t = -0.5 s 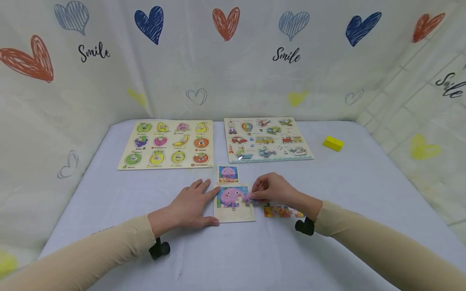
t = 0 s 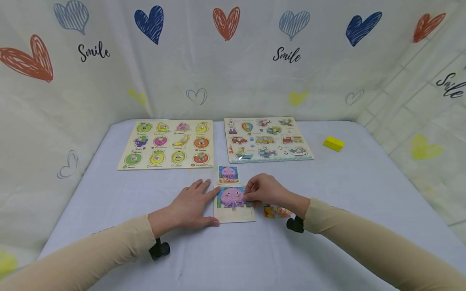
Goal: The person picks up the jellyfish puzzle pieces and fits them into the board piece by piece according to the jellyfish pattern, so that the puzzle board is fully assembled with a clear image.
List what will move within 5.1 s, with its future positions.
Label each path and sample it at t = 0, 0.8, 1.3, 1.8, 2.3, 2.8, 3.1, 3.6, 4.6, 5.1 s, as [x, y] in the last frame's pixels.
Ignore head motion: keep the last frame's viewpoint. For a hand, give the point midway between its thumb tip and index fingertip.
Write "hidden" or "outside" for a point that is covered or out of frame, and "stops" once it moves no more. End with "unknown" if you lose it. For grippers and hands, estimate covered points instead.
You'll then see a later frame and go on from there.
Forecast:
yellow corner jigsaw piece: [269, 212] [269, 212] [269, 212] [269, 212] [269, 212] [269, 212] [268, 211] [268, 211] [243, 208] [225, 212]
right hand: [251, 199] [250, 200] [247, 199] [247, 199] [252, 200] [274, 201] [275, 209] [274, 213] [250, 208] [232, 211]

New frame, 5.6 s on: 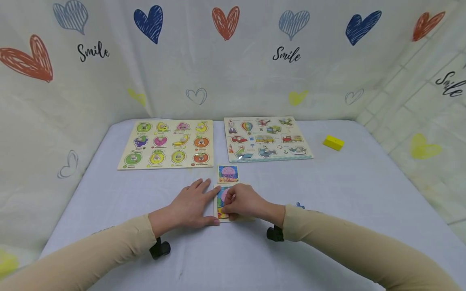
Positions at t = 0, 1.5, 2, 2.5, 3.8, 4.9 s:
pink and orange jigsaw piece: [282, 213] [282, 213] [282, 213] [282, 213] [282, 212] [237, 211]
right hand: [229, 212] [230, 207] [231, 208] [255, 198] [291, 213] [245, 207]

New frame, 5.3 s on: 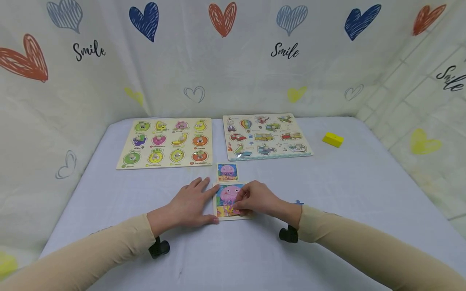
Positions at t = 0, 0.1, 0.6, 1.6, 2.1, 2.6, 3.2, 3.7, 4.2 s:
right hand: [240, 207] [240, 208] [242, 208] [241, 207] [241, 206] [251, 202] [295, 191] [307, 206] [303, 209]

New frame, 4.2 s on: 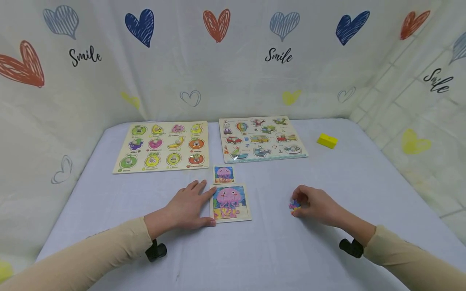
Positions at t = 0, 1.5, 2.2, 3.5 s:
blue, pink and yellow corner jigsaw piece: [295, 206] [242, 210] stops
right hand: [299, 209] [248, 209] stops

